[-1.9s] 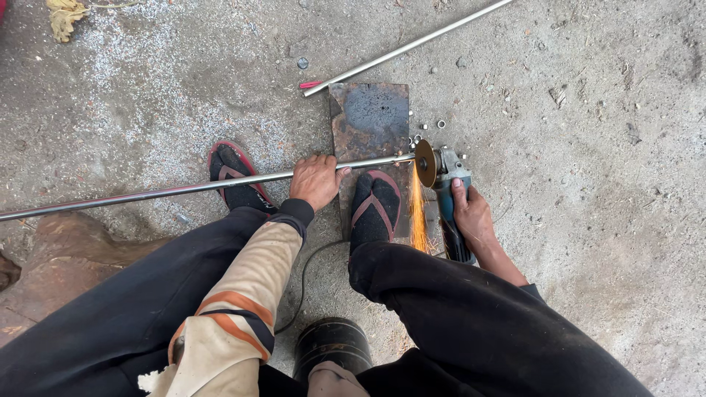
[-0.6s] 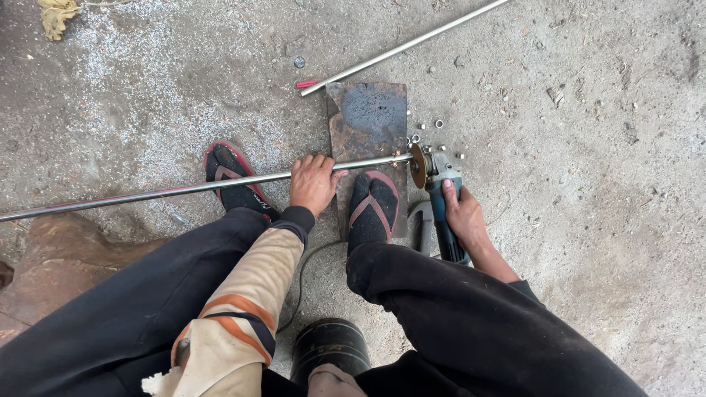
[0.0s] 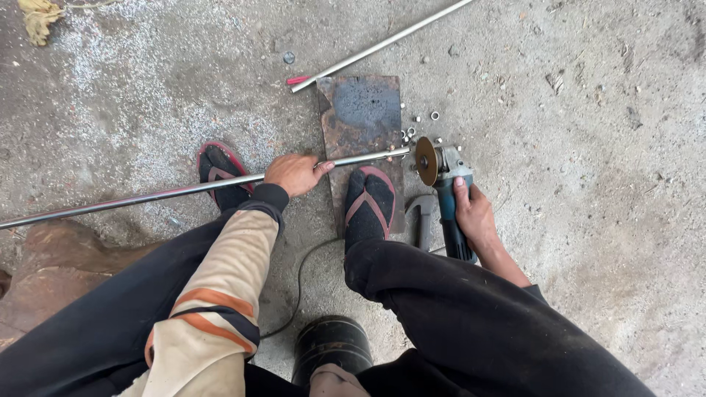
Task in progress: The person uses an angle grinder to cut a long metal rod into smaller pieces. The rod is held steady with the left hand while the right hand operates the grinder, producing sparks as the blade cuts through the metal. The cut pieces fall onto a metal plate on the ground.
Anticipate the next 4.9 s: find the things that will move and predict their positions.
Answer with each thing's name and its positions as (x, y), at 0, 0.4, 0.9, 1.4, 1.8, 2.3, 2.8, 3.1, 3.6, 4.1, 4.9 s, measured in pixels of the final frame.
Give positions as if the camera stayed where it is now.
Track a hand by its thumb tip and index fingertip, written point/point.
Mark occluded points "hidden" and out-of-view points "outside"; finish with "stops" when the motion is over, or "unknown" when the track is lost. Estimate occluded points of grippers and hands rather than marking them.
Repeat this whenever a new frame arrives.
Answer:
long shiny metal rod: (204, 186) (202, 186) (206, 186) (204, 187) (204, 186) (203, 186) (204, 186) (202, 186) (205, 186) (199, 197) (191, 198)
right hand: (458, 178)/(456, 191) (451, 170)/(454, 190) (463, 165)/(457, 183) (453, 168)/(452, 180) (453, 169)/(450, 184) (450, 167)/(453, 180) (452, 166)/(451, 187) (450, 167)/(451, 185) (453, 168)/(451, 188) (450, 170)/(450, 189) (447, 171)/(444, 189)

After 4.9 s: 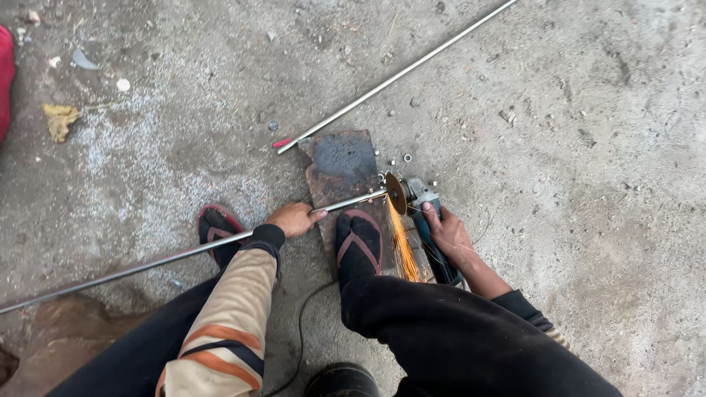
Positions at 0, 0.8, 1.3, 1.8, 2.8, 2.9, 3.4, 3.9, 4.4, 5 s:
long shiny metal rod: (196, 250) (198, 237) (199, 238) (196, 238) (198, 236) (198, 236) (198, 236) (199, 234) (198, 236) (192, 238)
left hand: (326, 212)/(306, 226) (327, 210)/(312, 212) stops

